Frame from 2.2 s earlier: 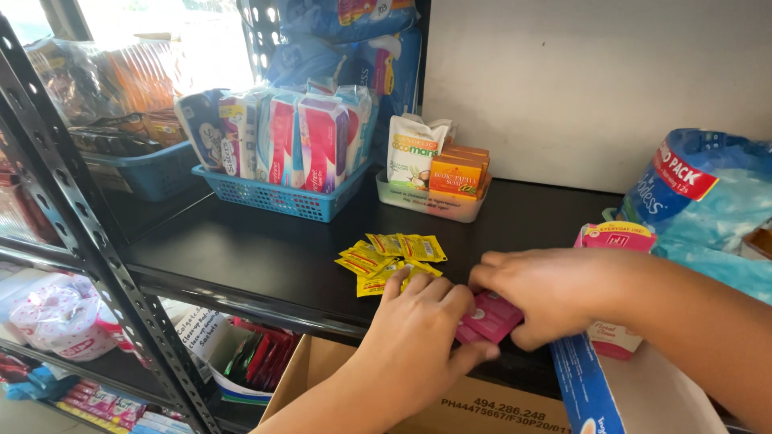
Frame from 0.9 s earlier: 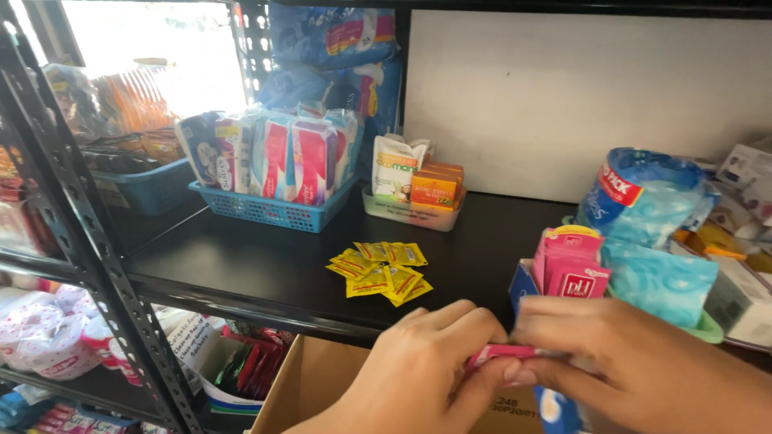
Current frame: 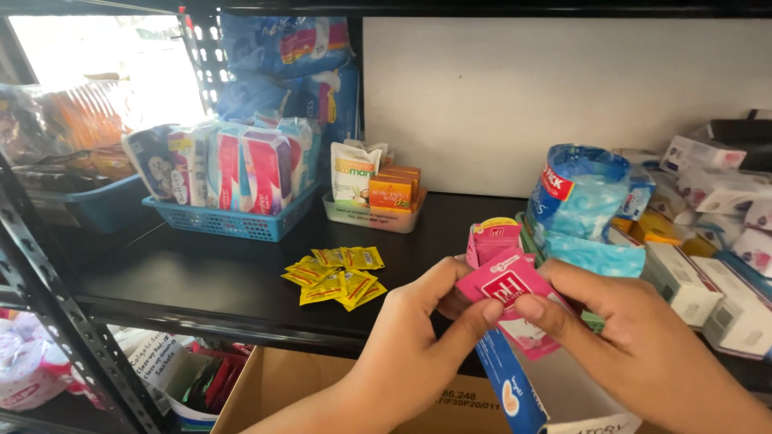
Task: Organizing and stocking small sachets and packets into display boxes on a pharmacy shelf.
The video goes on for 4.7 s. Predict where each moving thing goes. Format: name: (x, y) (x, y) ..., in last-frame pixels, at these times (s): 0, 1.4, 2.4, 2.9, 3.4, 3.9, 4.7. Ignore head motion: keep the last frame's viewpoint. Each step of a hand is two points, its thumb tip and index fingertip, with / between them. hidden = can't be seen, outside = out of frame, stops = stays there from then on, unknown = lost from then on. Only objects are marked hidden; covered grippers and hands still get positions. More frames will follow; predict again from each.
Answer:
pink pH Care sachet: (516, 301) (462, 331) (476, 335) (475, 305) (489, 288) (507, 293) (494, 294)
left hand: (498, 311)/(490, 297) (447, 312)/(459, 311) (468, 343)/(466, 331) (464, 335)/(458, 327) (465, 342)/(471, 313) (462, 337)/(453, 311) (455, 327)/(452, 320)
right hand: (526, 309)/(510, 294) (462, 324)/(443, 311) (484, 347)/(467, 322) (485, 329)/(485, 291) (497, 328)/(493, 306) (505, 309)/(492, 293) (495, 312)/(493, 274)

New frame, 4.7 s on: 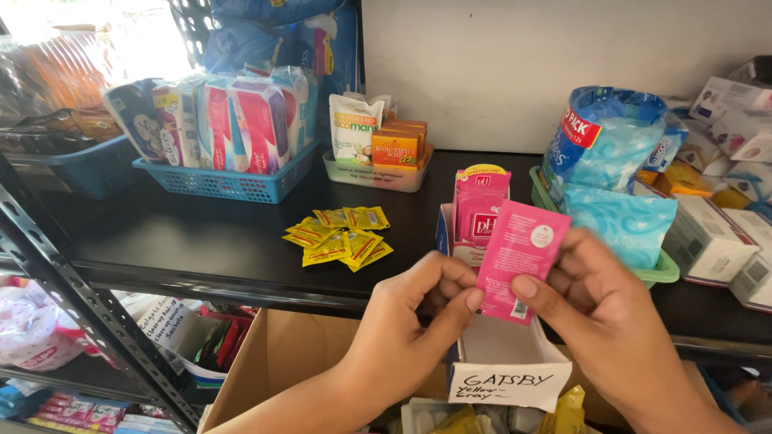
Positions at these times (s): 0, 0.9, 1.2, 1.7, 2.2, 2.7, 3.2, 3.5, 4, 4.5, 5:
pink pH Care sachet: (521, 262) (504, 276) (514, 223) (481, 206) (476, 219) (476, 215) (473, 215) (475, 218) (479, 223) (474, 216) (477, 224)
left hand: (477, 299)/(474, 291) (480, 307)/(494, 277) (481, 310)/(491, 257) (458, 277)/(456, 233) (450, 271)/(450, 226) (454, 274)/(458, 229) (462, 233)/(458, 196) (447, 238)/(449, 224) (448, 246)/(451, 233) (448, 247)/(455, 220) (451, 246)/(440, 211)
right hand: (522, 281)/(519, 240) (530, 274)/(519, 263) (539, 230)/(534, 218) (502, 205)/(510, 195) (497, 222)/(490, 192) (492, 245)/(491, 227) (489, 245)/(486, 227) (490, 247)/(498, 229) (495, 247)/(501, 231) (497, 244)/(496, 223) (502, 239)/(506, 212)

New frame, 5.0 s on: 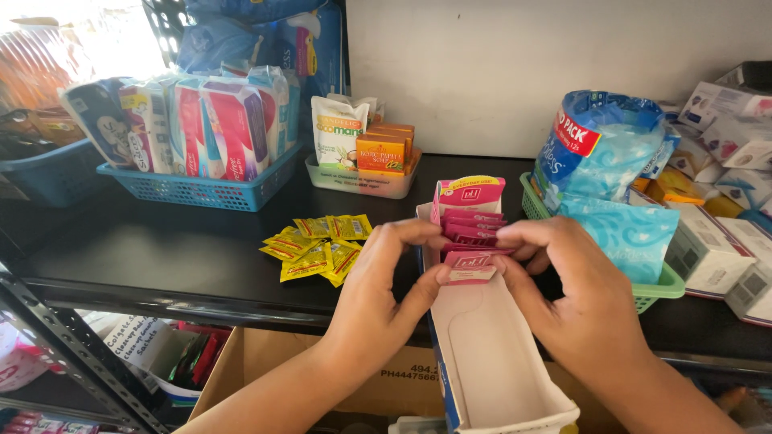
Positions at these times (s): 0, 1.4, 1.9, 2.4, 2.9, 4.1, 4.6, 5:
pink pH Care sachet: (474, 246) (469, 250) (468, 255) (467, 242) (457, 233) hidden hidden hidden
left hand: (446, 270)/(434, 231) (443, 272)/(438, 215) (446, 274)/(437, 218) (450, 285)/(449, 258) (441, 288)/(449, 257) (281, 265)/(271, 222) (311, 274)/(314, 240) (310, 278)/(314, 240)
right hand: (501, 262)/(507, 232) (497, 270)/(494, 217) (502, 258)/(505, 230) (495, 267)/(494, 246) (484, 282)/(473, 245) (331, 259)/(310, 215) (361, 254)/(342, 226) (355, 236)/(354, 225)

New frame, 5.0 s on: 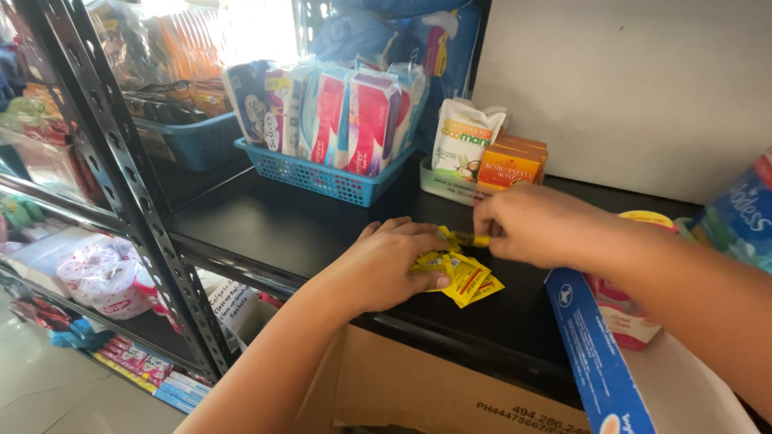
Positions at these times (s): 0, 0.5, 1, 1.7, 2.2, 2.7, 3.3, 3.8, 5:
yellow Gatsby sachet: (472, 239) (540, 265) (707, 337) (749, 349) (753, 372) (744, 407) (756, 416) (761, 395) (743, 339)
left hand: (443, 286)/(448, 246) (536, 300)/(502, 261) (727, 343)/(673, 318) (743, 361)/(689, 336) (740, 378)/(722, 335) (757, 386)/(736, 374) (761, 420)/(726, 399) (747, 433)/(689, 405) (740, 406)/(705, 372)
right hand: (492, 250)/(490, 238) (579, 268)/(573, 245) (719, 377)/(723, 333) (745, 368)/(730, 348) (756, 389)/(724, 374) (747, 415)/(717, 399) outside/(765, 423) outside/(751, 395) (754, 398)/(743, 375)

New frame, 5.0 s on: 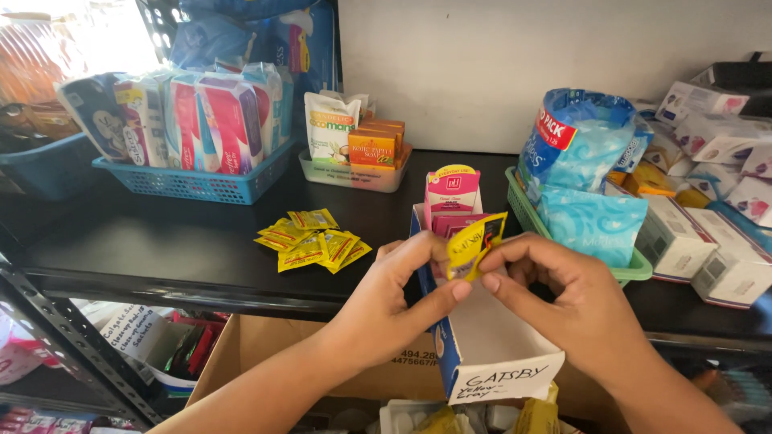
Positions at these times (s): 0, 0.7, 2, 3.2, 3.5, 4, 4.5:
yellow Gatsby sachet: (474, 247) (487, 254) (487, 245) (466, 244) (466, 244) (507, 265) (510, 264)
left hand: (464, 291)/(446, 274) (462, 284)/(452, 259) (438, 254)/(449, 265) (450, 274)/(454, 250) (450, 273)/(454, 253) (466, 294)/(473, 264) (460, 284)/(454, 251)
right hand: (492, 286)/(489, 273) (507, 272)/(492, 265) (516, 250)/(499, 260) (495, 277)/(496, 263) (495, 278)/(496, 266) (504, 277)/(491, 264) (509, 256)/(494, 255)

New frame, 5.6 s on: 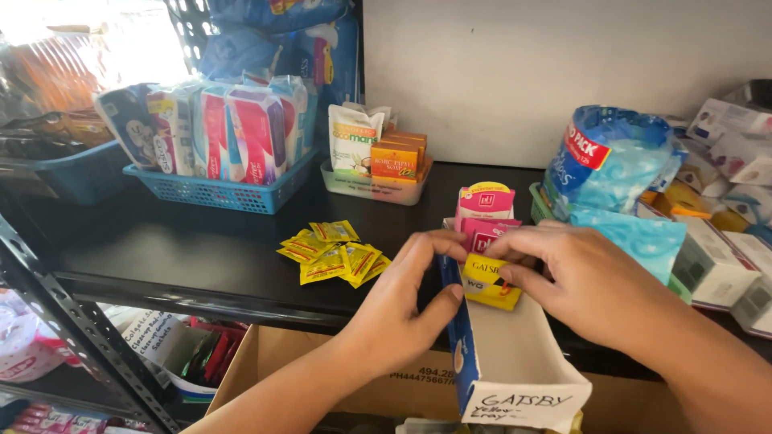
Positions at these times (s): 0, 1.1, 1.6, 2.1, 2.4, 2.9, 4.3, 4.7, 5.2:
yellow Gatsby sachet: hidden hidden hidden (322, 230) (330, 240) (317, 218) (495, 238) (517, 265) (525, 288)
blue and white cardboard box labeled Gatsby: (507, 335) (507, 335) (507, 335) (507, 335) (507, 335) (507, 335) (496, 300) (504, 312) (507, 333)
left hand: (460, 292)/(458, 257) (350, 280)/(355, 252) (308, 266)/(297, 230) (312, 268)/(291, 233) (312, 270)/(294, 230) (324, 241)/(314, 208) (474, 249)/(466, 237) (497, 280)/(473, 272) (493, 303)/(482, 302)
right hand: (502, 275)/(492, 251) (400, 261)/(407, 242) (347, 261)/(338, 235) (332, 256)/(318, 206) (326, 259)/(325, 238) (338, 221)/(335, 209) (515, 249)/(506, 248) (522, 291)/(527, 271) (529, 305)/(526, 293)

